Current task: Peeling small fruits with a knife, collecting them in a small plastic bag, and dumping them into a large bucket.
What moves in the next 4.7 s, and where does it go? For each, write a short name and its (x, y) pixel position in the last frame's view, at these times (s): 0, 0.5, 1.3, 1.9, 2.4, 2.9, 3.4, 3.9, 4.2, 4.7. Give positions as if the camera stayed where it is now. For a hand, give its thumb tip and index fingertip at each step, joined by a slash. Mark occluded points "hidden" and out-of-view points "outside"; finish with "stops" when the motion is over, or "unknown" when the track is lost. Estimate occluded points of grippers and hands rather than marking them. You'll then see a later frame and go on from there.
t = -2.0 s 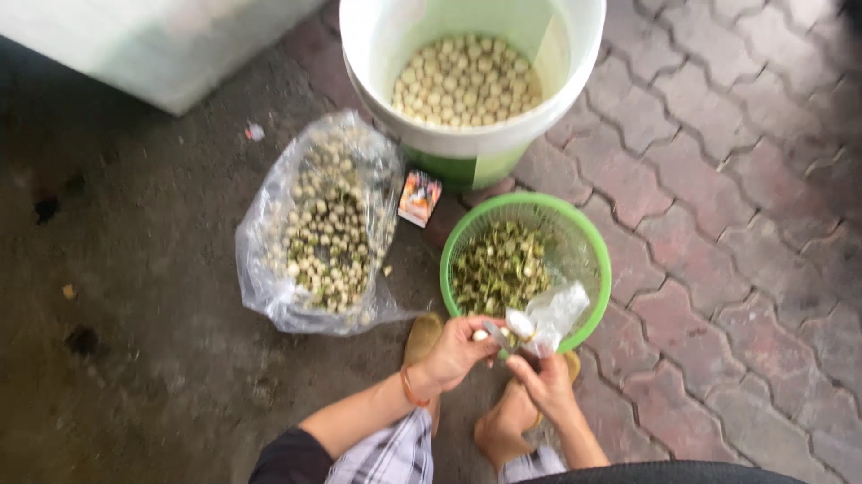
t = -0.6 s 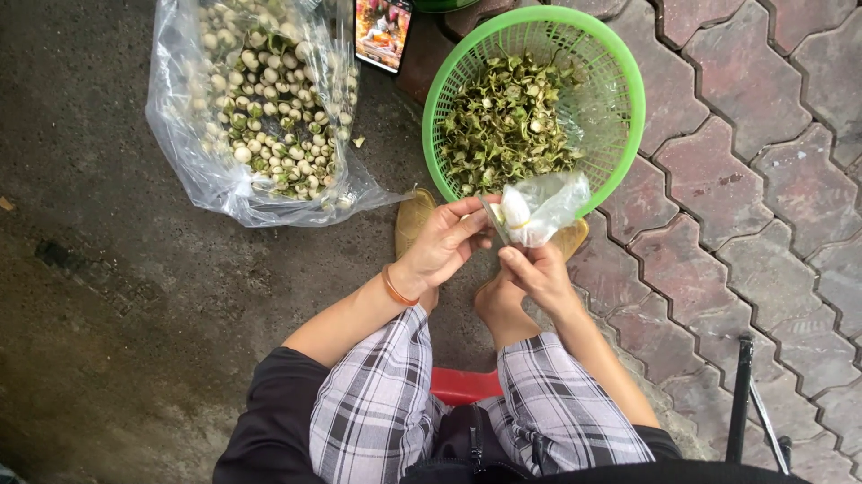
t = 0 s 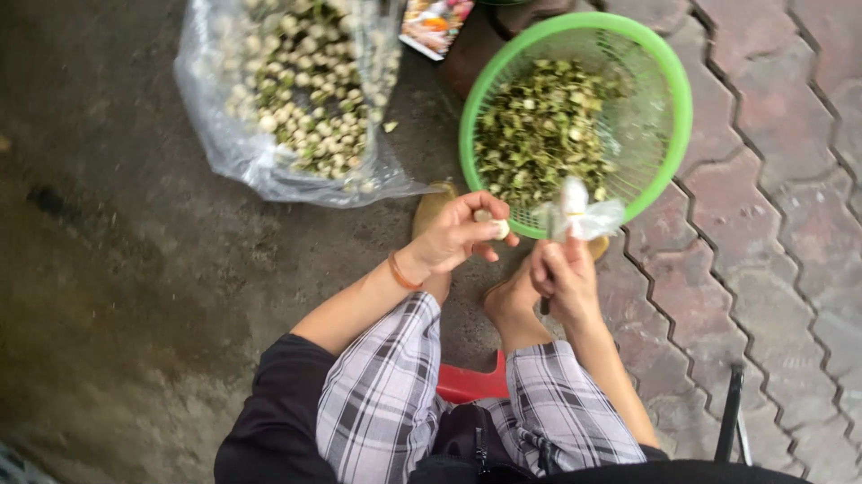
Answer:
small dark-handled knife: (550, 249) (555, 236) (517, 249) (562, 258) (571, 243) (551, 233) (548, 237) (521, 250) (503, 251) (527, 253)
handful of small white round fruits: (494, 226) (495, 224) (495, 220) (521, 240) (352, 144) (381, 155) (412, 167) (444, 180) (491, 230) (492, 237)
left hand: (501, 231)/(504, 217) (349, 120)/(342, 118) (508, 231)/(507, 216) (527, 245)/(537, 233) (378, 143)/(377, 135) (358, 155)/(357, 142) (359, 145)/(357, 133) (457, 187)/(455, 158) (494, 240)/(507, 218) (511, 243)/(516, 228)
right hand: (550, 245)/(551, 223) (559, 232)/(554, 234) (514, 258)/(505, 284) (559, 256)/(551, 246) (579, 235)/(576, 230) (561, 226)/(552, 227) (554, 225)/(547, 218) (518, 253)/(513, 239) (505, 265)/(506, 281) (524, 255)/(522, 263)

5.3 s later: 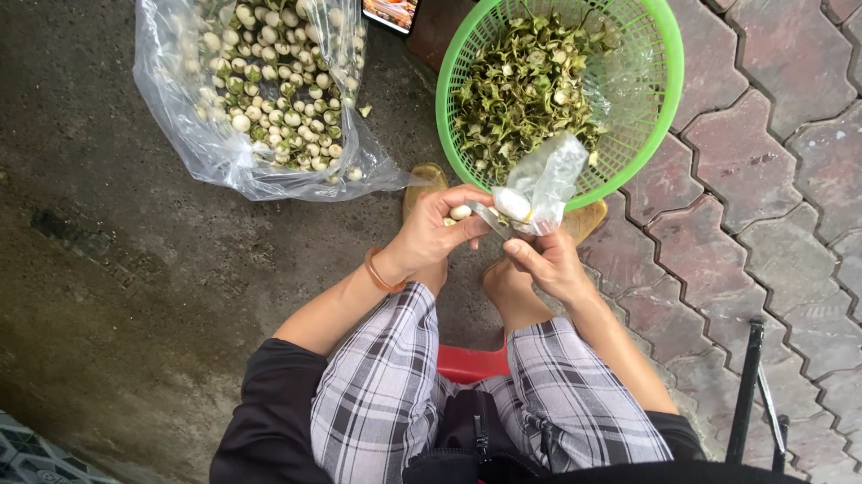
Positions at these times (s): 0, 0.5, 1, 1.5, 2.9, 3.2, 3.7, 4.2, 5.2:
small dark-handled knife: (501, 226) (550, 217) (545, 223) (537, 215) (482, 202) (510, 218) (503, 214) (525, 215) (533, 248)
handful of small white round fruits: (461, 214) (484, 212) (462, 201) hidden (450, 173) (450, 182) (458, 206) (481, 223) (485, 218)
left hand: (493, 224)/(496, 199) (494, 208)/(508, 180) (465, 180)/(473, 169) (323, 113)/(323, 109) (457, 164)/(463, 151) (474, 170)/(479, 158) (488, 194)/(494, 177) (512, 212)/(504, 215) (510, 211)/(521, 199)
right hand: (505, 240)/(511, 254) (552, 212)/(553, 176) (551, 211)/(542, 193) (547, 193)/(533, 223) (493, 224)/(482, 199) (517, 242)/(509, 221) (518, 244)/(517, 210) (519, 226)/(516, 208) (532, 236)/(531, 258)

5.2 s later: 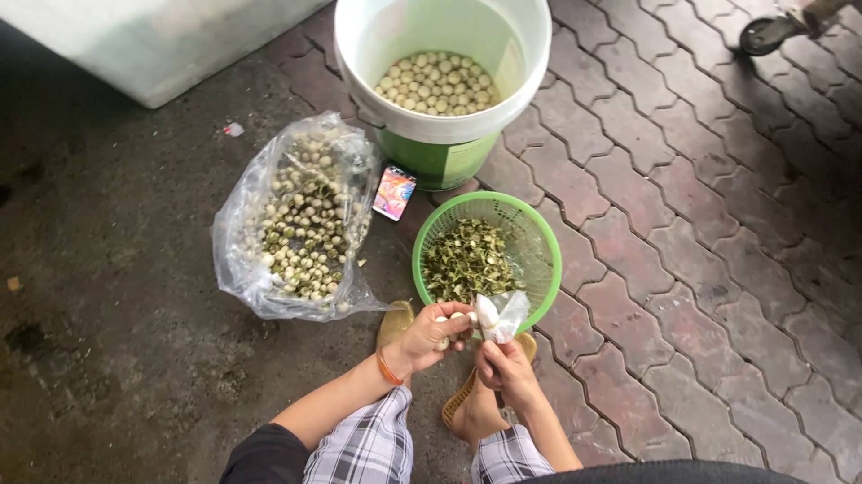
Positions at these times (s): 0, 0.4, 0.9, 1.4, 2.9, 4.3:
small dark-handled knife: (488, 352) (503, 337) (484, 342) (506, 332) (456, 341) (497, 324)
handful of small white round fruits: (451, 327) (457, 311) (452, 327) (328, 282) (428, 318) hidden
left hand: (469, 320)/(476, 315) (466, 312)/(474, 298) (461, 319)/(468, 307) (344, 283)/(343, 272) (452, 328)/(453, 312) (408, 122)/(372, 84)
right hand: (486, 341)/(487, 363) (506, 326)/(499, 352) (486, 338)/(480, 365) (515, 324)/(508, 355) (462, 346)/(462, 355) (496, 316)/(491, 343)

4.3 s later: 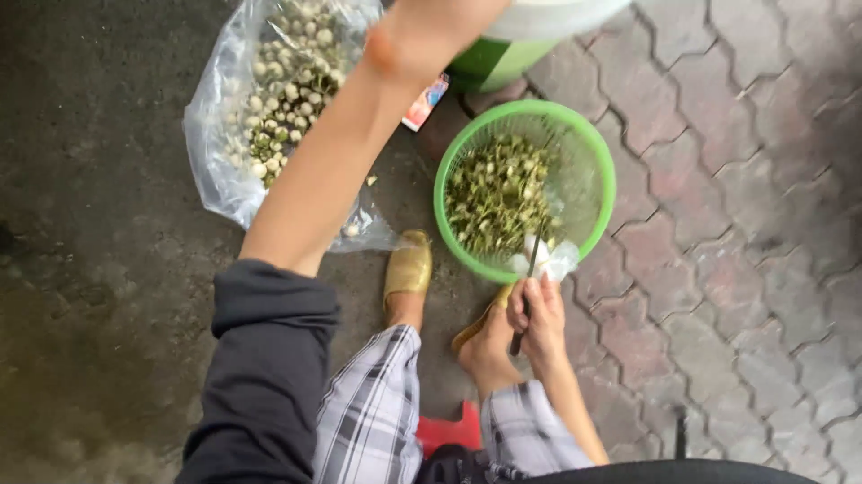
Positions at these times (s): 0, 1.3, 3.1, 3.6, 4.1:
small dark-handled knife: (528, 286) (504, 295) (509, 272) hidden hidden
handful of small white round fruits: hidden (400, 196) hidden (383, 187) (449, 249)
left hand: (450, 19)/outside (402, 203)/(397, 186) (343, 167)/(339, 152) (379, 192)/(390, 191) (465, 254)/(473, 239)
right hand: (528, 278)/(519, 305) (505, 279)/(500, 284) (515, 256)/(519, 285) unknown

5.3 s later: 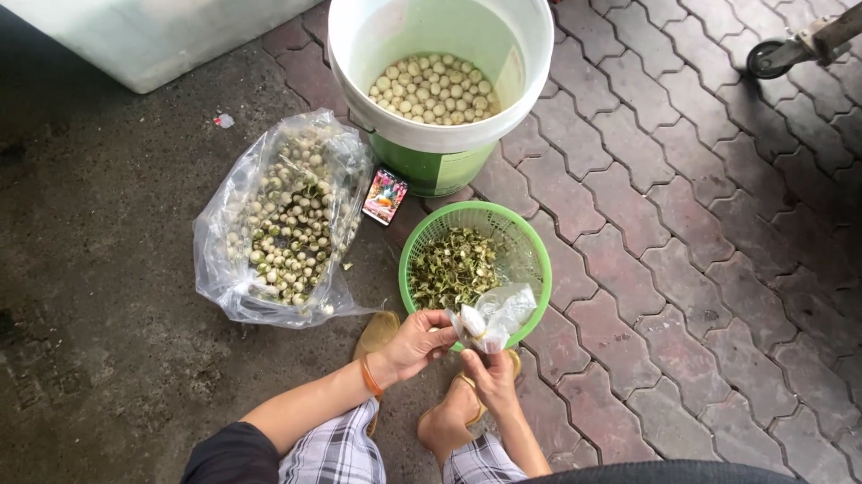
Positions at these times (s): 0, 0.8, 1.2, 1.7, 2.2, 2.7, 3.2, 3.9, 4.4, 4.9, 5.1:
small dark-handled knife: (470, 346) (458, 345) (475, 343) (457, 339) (448, 353) (440, 351) (473, 358) (463, 342) (463, 349) (443, 349) (439, 346)
handful of small white round fruits: hidden (447, 322) (366, 302) (367, 301) (368, 299) (423, 335) (421, 324) (322, 284) (267, 263) (406, 320) (433, 330)
left hand: (458, 329)/(459, 330) (445, 322)/(448, 311) (368, 275)/(384, 279) (297, 249)/(296, 244) (372, 283)/(375, 276) (438, 346)/(440, 335) (429, 329)/(439, 316) (259, 256)/(262, 246) (270, 260)/(269, 250) (410, 304)/(414, 298) (433, 330)/(439, 321)
right hand: (466, 351)/(466, 338) (456, 346)/(454, 362) (476, 339)/(468, 334) (457, 332)/(451, 314) (445, 347)/(438, 331) (440, 363)/(442, 374) (478, 345)/(480, 324) (463, 336)/(459, 338) (463, 342)/(461, 347) (435, 344)/(430, 350) (436, 350)/(435, 363)

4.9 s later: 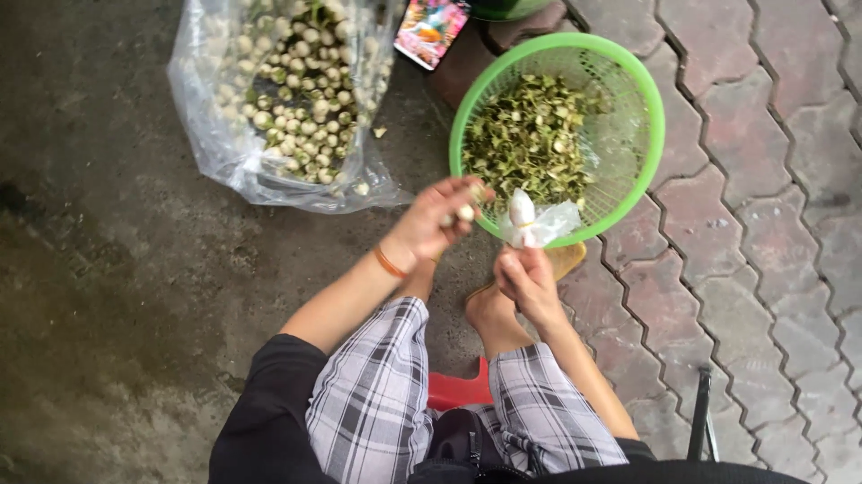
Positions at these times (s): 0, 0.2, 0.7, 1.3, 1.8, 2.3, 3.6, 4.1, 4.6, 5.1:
small dark-handled knife: (513, 255) (505, 245) (520, 253) (504, 249) (537, 254) (539, 250) (497, 247) (532, 250) (532, 256) (540, 248)
handful of small white round fruits: (463, 210) (497, 224) (484, 236) (481, 236) (490, 248) (309, 143) (462, 235) (494, 232) (498, 230) (439, 204)
left hand: (469, 190)/(475, 181) (499, 225)/(505, 211) (513, 240)/(515, 224) (505, 239)/(509, 225) (500, 235)/(518, 230) (328, 144)/(319, 137) (487, 248)/(495, 235) (509, 240)/(518, 226) (514, 227)/(521, 210) (469, 200)/(468, 196)
right hand: (503, 250)/(496, 254) (502, 251)/(499, 264) (516, 254)/(511, 262) (506, 258)/(510, 269) (542, 251)/(542, 226) (544, 239)/(538, 237) (496, 259)/(492, 241) (534, 239)/(527, 246) (522, 254)/(517, 281) (549, 242)/(546, 228)

